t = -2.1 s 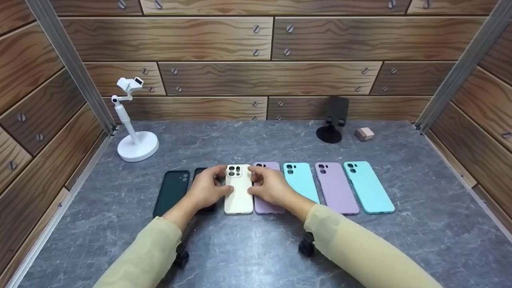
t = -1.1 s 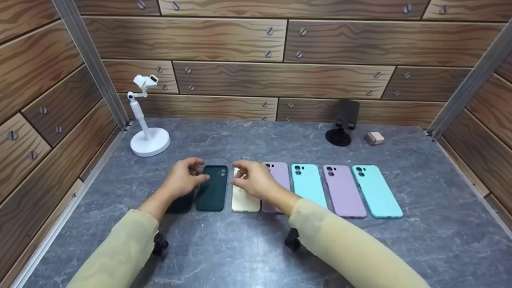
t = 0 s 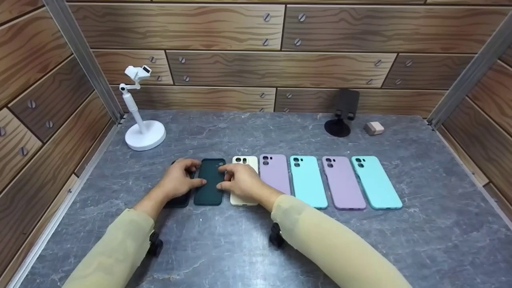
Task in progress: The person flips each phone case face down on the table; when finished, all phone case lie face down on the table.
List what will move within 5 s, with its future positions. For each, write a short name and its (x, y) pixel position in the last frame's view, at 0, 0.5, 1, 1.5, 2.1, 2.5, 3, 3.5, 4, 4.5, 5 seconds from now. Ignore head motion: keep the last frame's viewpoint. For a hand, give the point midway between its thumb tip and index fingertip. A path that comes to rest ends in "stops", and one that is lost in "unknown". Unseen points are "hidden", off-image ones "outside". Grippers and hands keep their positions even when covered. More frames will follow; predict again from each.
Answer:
dark green phone case: (210, 182) (210, 182) (210, 182) (210, 180) (211, 178) (212, 177) (213, 177) (216, 175) (219, 175) stops
left hand: (212, 175) (211, 175) (209, 174) (211, 170) (213, 168) (214, 166) (217, 164) (222, 166) (227, 167) (229, 167) (232, 169)
right hand: (226, 180) (227, 181) (228, 182) (228, 182) (228, 180) (228, 179) (229, 172) (231, 163) stops

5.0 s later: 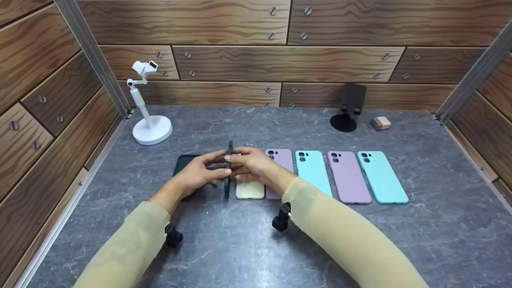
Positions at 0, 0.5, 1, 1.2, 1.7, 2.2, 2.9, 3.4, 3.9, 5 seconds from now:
dark green phone case: (229, 170) (230, 169) (226, 164) (223, 161) (218, 166) (219, 172) (218, 175) stops
left hand: (237, 163) (238, 164) (233, 160) (229, 158) (222, 158) (221, 164) (221, 167) (221, 169) (221, 169) (194, 160)
right hand: (235, 159) (237, 158) (238, 152) (238, 152) (240, 158) (239, 162) (239, 168) (239, 169) (239, 170) (219, 164)

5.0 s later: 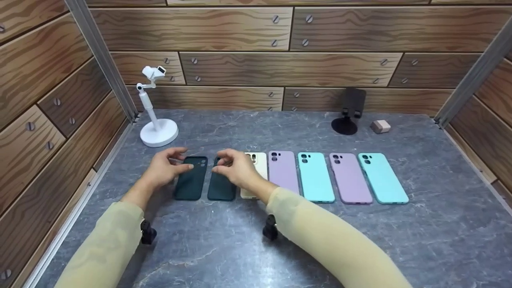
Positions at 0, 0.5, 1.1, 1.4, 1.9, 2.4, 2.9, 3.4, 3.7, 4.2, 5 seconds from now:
dark green phone case: (190, 178) (190, 178) (191, 178) (190, 178) (190, 178) (189, 177) (192, 174) (192, 173) (191, 174) (195, 174) (203, 175)
left hand: (199, 161) (196, 168) (196, 172) (196, 172) (194, 170) (192, 166) (197, 161) (196, 160) (197, 160) (204, 161) (213, 168)
right hand: (224, 165) (212, 171) (210, 180) (210, 182) (210, 182) (210, 183) (211, 182) (210, 172) (209, 171) (212, 165) (215, 162)

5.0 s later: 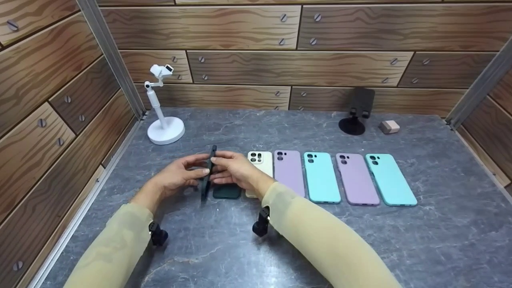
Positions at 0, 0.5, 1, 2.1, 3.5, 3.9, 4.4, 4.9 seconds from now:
left hand: (218, 167) (222, 168) (220, 167) (207, 160) (205, 165) stops
right hand: (221, 160) (222, 161) (225, 158) (225, 158) (223, 170) stops

